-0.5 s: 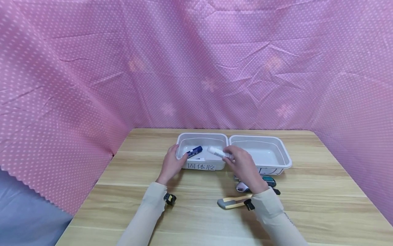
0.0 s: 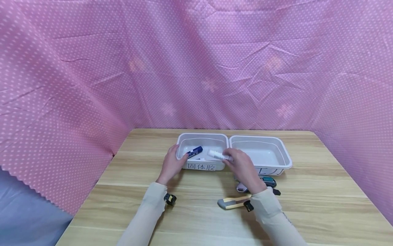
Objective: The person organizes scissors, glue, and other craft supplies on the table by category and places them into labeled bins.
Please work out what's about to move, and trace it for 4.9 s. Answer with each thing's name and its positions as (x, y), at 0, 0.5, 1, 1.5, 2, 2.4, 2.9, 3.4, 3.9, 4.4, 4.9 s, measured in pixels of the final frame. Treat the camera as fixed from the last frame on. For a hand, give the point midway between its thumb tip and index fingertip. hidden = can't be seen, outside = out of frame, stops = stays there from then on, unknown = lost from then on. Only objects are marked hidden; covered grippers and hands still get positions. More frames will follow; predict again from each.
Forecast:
white glue stick: (220, 156) (218, 157) (216, 154) (211, 154) stops
right hand: (220, 158) (219, 159) (218, 159) (217, 159) (224, 165) (231, 175) (238, 188) (243, 196) (244, 201) (246, 203) (248, 207)

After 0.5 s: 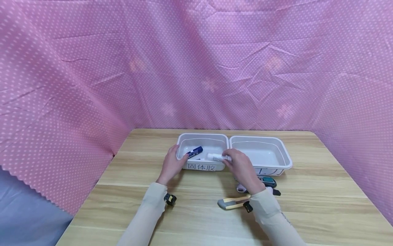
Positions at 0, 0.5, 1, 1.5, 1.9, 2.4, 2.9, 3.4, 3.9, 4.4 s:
right hand: (219, 158) (218, 159) (218, 159) (224, 165) (231, 175) (239, 187) (244, 196) (245, 200) (246, 202) (248, 207)

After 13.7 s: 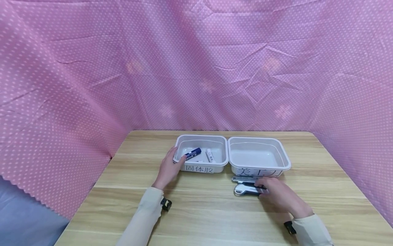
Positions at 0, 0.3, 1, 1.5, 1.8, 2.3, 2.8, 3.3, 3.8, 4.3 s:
white and black utility knife: (256, 190) (256, 190) (257, 190) (256, 190) (257, 187) (257, 184) (258, 179) (263, 173) (259, 165) (257, 160)
right hand: (255, 192) (255, 193) (255, 193) (255, 192) (255, 190) (256, 187) (256, 181) (263, 176) (260, 168) (257, 163)

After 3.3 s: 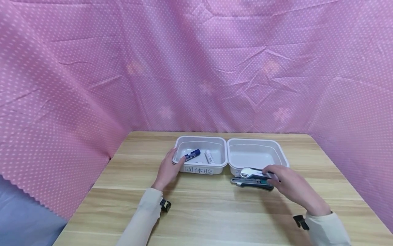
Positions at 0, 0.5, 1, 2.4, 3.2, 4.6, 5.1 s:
white and black utility knife: (262, 175) (258, 167) (256, 162) (252, 154) (252, 157) stops
right hand: (262, 178) (259, 170) (256, 164) (252, 157) (252, 159) (252, 160) (253, 166)

